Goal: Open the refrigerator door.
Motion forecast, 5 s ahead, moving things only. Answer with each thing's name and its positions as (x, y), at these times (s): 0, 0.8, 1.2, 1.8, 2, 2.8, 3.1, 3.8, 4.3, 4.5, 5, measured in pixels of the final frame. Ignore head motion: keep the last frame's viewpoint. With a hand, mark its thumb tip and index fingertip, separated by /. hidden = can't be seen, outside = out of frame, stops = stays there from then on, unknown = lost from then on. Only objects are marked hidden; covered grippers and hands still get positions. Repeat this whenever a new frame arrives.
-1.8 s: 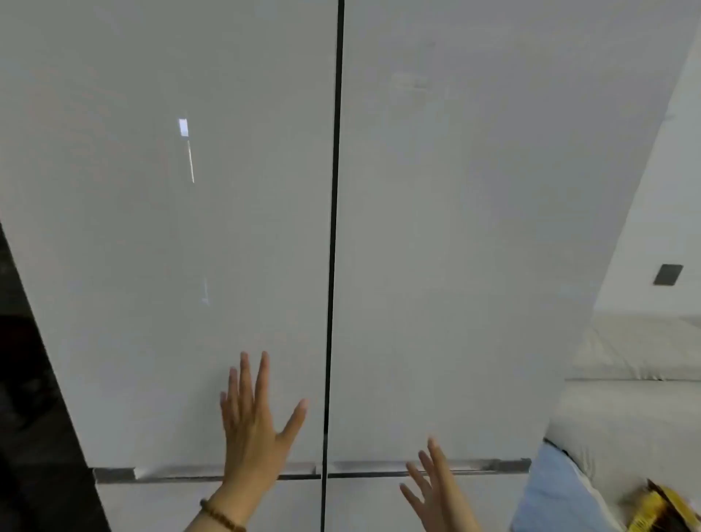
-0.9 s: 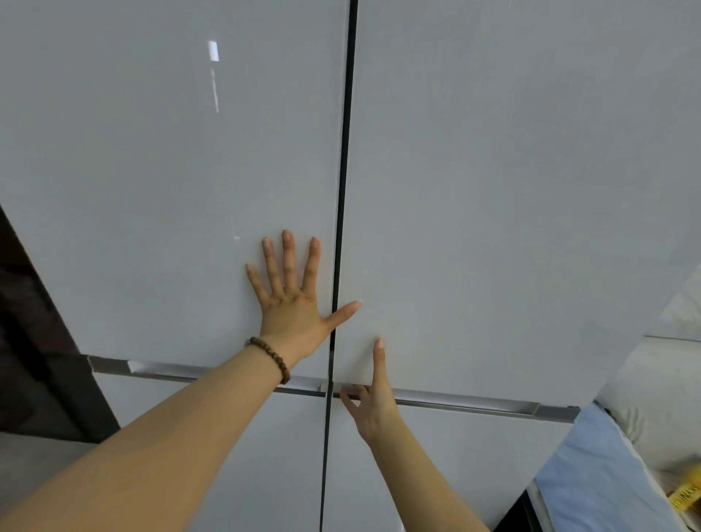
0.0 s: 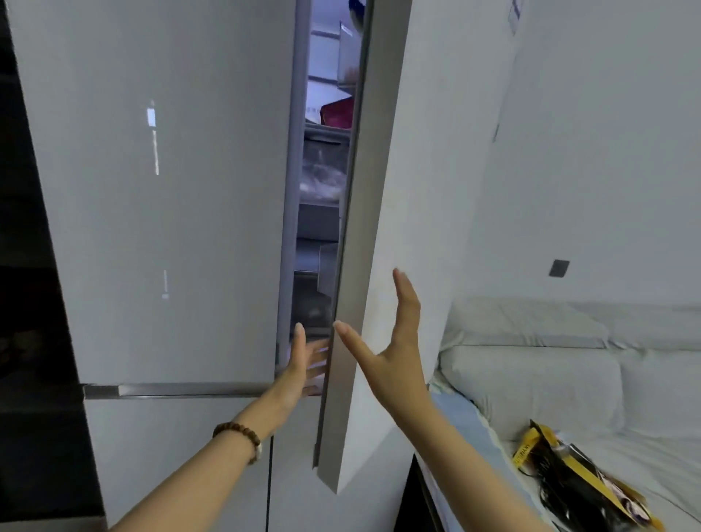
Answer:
white refrigerator door: (422, 186) (546, 176) (543, 184) (432, 327) stops
white refrigerator door: (159, 176) (159, 176) (159, 176) (159, 176) (159, 176) (159, 176) (180, 224) (173, 223) (155, 175) (147, 159) (9, 124)
left hand: (305, 327)/(332, 336) (547, 304)/(522, 276) (612, 312)/(567, 280) (404, 330)/(370, 303) (269, 332)/(243, 310) (239, 339)/(225, 308) (244, 341)/(226, 311) (242, 351)/(216, 316) (227, 314)/(167, 278) (178, 310)/(99, 272) (59, 277)/outside
right hand: (338, 324)/(395, 268) (635, 314)/(662, 286) (694, 321)/outside (561, 312)/(583, 257) (401, 337)/(415, 304) (275, 354)/(275, 365) (275, 341)/(263, 357) (266, 361)/(255, 374) (266, 306)/(260, 307) (240, 307)/(236, 305) (91, 297)/(56, 317)

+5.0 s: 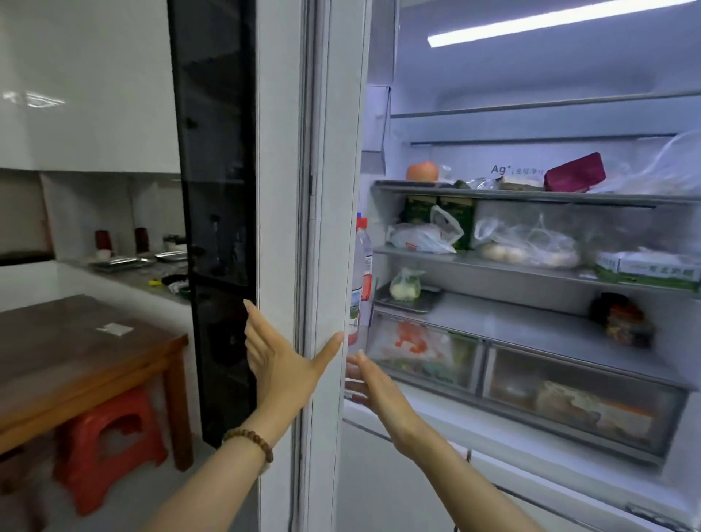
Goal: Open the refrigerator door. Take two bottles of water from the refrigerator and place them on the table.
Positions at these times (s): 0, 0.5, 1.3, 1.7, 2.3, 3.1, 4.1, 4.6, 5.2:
white refrigerator door: (318, 219) (280, 200) (271, 196) (271, 196) (271, 196) (271, 196) (271, 196) (271, 196) hidden
left hand: (343, 335)/(246, 297) (244, 304)/(169, 265) (265, 272)/(217, 223) (540, 304)/(507, 241) outside outside outside outside outside
right hand: (354, 350)/(331, 358) (260, 332)/(251, 339) (323, 310)/(337, 286) outside outside outside outside outside/(41, 227) outside

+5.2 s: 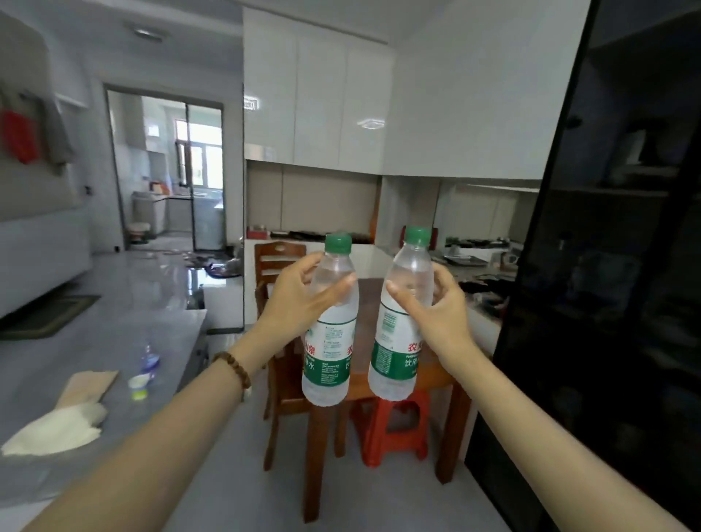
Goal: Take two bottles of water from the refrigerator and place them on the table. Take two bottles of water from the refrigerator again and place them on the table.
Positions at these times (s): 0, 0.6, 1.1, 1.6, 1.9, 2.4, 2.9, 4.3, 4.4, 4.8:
green-capped water bottle: (331, 321) (316, 278) (320, 295) (327, 300) (327, 306) (327, 306) (328, 302) hidden hidden hidden
green-capped water bottle: (402, 316) (349, 286) (343, 295) (343, 301) (342, 308) (341, 308) (342, 305) hidden hidden hidden
left hand: (356, 277)/(351, 262) (326, 261)/(324, 256) (326, 288)/(323, 284) (333, 296)/(329, 292) (332, 304)/(329, 298) (332, 306)/(330, 300) (339, 286)/(330, 281) outside outside unknown
right hand: (385, 287)/(405, 267) (341, 280)/(351, 266) (339, 296)/(346, 285) (336, 299)/(342, 295) (335, 309)/(340, 300) (336, 311)/(338, 302) (349, 297)/(354, 291) unknown

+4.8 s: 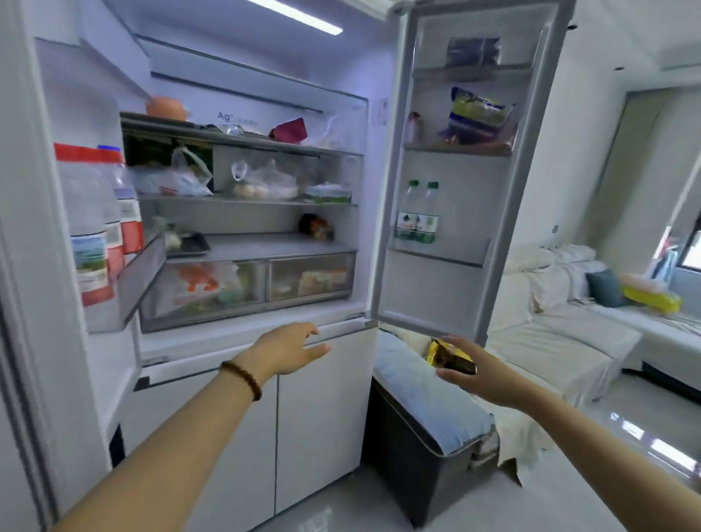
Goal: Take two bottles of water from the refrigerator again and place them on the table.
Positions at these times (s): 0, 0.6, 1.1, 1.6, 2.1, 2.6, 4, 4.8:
green-capped water bottle: (409, 212) (409, 212) (409, 212) (409, 212) (409, 197) (388, 190) hidden hidden
green-capped water bottle: (428, 214) (428, 214) (428, 214) (428, 210) (434, 201) (420, 191) hidden hidden
left hand: (331, 345)/(319, 331) (405, 247)/(394, 236) (415, 203)/(403, 188) (422, 203)/(414, 185) (421, 192)/(411, 179) (398, 179)/(384, 166) unknown
right hand: (434, 373)/(439, 340) (458, 259)/(459, 241) (433, 211)/(442, 200) (424, 200)/(433, 195) (426, 198)/(439, 185) (416, 180)/(414, 165) unknown

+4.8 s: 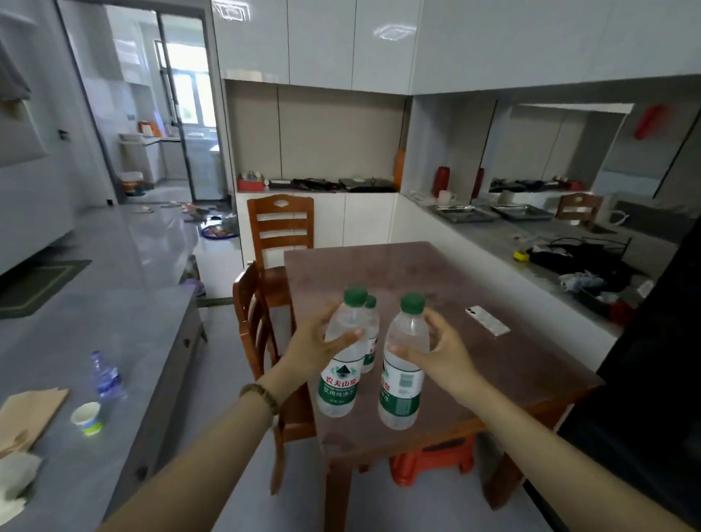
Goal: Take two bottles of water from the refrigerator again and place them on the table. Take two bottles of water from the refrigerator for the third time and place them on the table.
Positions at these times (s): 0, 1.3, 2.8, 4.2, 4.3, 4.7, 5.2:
green-capped water bottle: (344, 354) (348, 351) (351, 371) stops
green-capped water bottle: (404, 362) (374, 351) (371, 364) stops
left hand: (363, 330)/(360, 306) (356, 340)/(354, 324) (384, 320)/(360, 309) unknown
right hand: (387, 347)/(403, 313) (362, 350)/(366, 323) (440, 373)/(454, 355) unknown

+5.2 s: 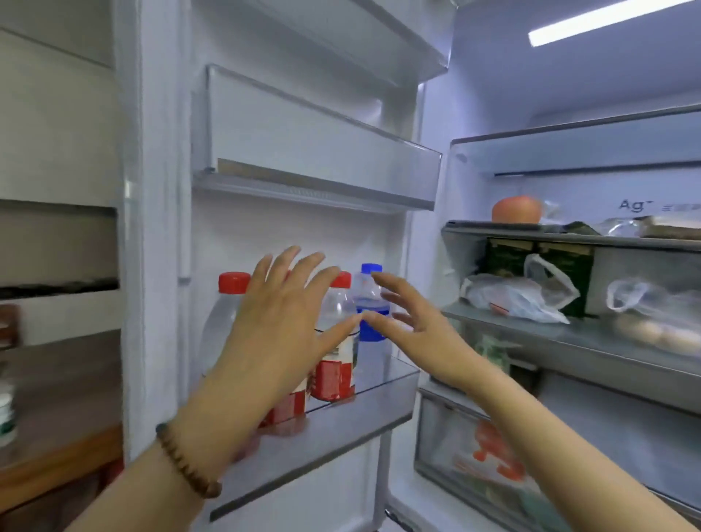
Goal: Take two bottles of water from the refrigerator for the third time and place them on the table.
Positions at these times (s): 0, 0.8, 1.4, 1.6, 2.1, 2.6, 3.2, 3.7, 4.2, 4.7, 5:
red-capped water bottle: (228, 356) (240, 371) (248, 368) (258, 310) outside hidden outside outside (19, 351) (29, 371) (30, 379)
red-capped water bottle: (285, 367) (296, 356) (308, 355) (337, 319) (212, 428) outside outside (9, 347) (64, 344) (69, 366) (59, 372)
left hand: (361, 310)/(340, 257) (283, 349)/(247, 270) (282, 289)/(276, 277) (290, 213)/(286, 201) outside unknown
right hand: (364, 311)/(368, 271) (282, 317)/(290, 270) (307, 289)/(299, 273) (335, 237)/(334, 223) (211, 232)/(165, 248) outside outside outside (54, 320)/(61, 312) (56, 345)/(65, 339) (49, 353)/(53, 346)

